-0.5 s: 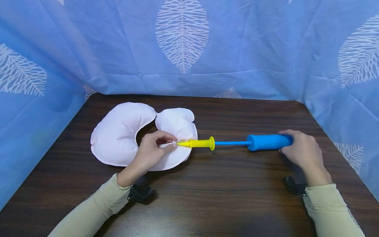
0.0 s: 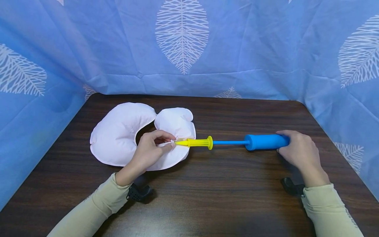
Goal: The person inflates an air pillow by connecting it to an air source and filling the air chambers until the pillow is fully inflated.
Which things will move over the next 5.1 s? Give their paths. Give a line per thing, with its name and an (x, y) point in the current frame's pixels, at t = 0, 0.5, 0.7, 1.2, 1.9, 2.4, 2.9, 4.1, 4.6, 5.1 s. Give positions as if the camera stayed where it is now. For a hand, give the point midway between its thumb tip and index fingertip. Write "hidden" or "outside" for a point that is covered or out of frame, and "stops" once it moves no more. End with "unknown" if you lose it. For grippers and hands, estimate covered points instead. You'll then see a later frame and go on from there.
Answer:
blue and yellow hand pump: (254, 142) (232, 143) (223, 145) (230, 144) (257, 143) (228, 144) (225, 146) (235, 144) (225, 145) (251, 144)
right hand: (285, 139) (259, 141) (249, 143) (257, 142) (286, 140) (255, 143) (250, 146) (261, 143) (250, 144) (278, 144)

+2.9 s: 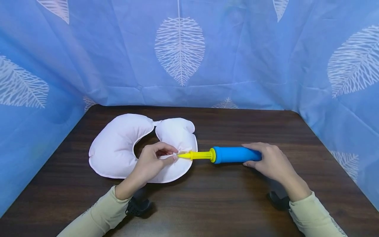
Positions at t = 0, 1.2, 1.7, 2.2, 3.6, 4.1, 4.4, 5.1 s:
blue and yellow hand pump: (223, 155) (233, 153) (223, 154) (249, 153) (246, 152) (235, 152) (224, 153) (233, 151)
right hand: (248, 154) (259, 151) (248, 152) (275, 152) (272, 150) (260, 150) (249, 152) (259, 149)

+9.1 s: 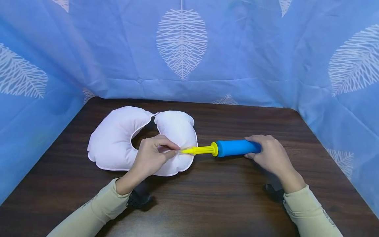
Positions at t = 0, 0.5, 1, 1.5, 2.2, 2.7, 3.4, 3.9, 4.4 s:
blue and yellow hand pump: (226, 149) (237, 148) (227, 147) (236, 147) (225, 148) (250, 148) (226, 149) stops
right hand: (252, 147) (263, 147) (252, 145) (262, 145) (248, 146) (275, 145) (240, 147) (222, 149) (219, 150)

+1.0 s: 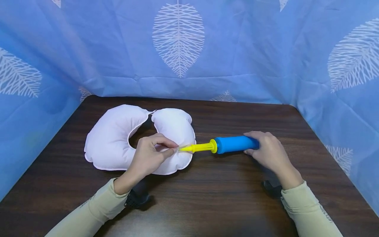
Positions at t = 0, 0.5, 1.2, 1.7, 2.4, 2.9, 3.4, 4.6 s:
blue and yellow hand pump: (225, 145) (235, 145) (224, 146) (249, 145) (224, 147) (224, 148) stops
right hand: (251, 143) (261, 142) (247, 144) (274, 142) (238, 145) (220, 147) (217, 148) (211, 151)

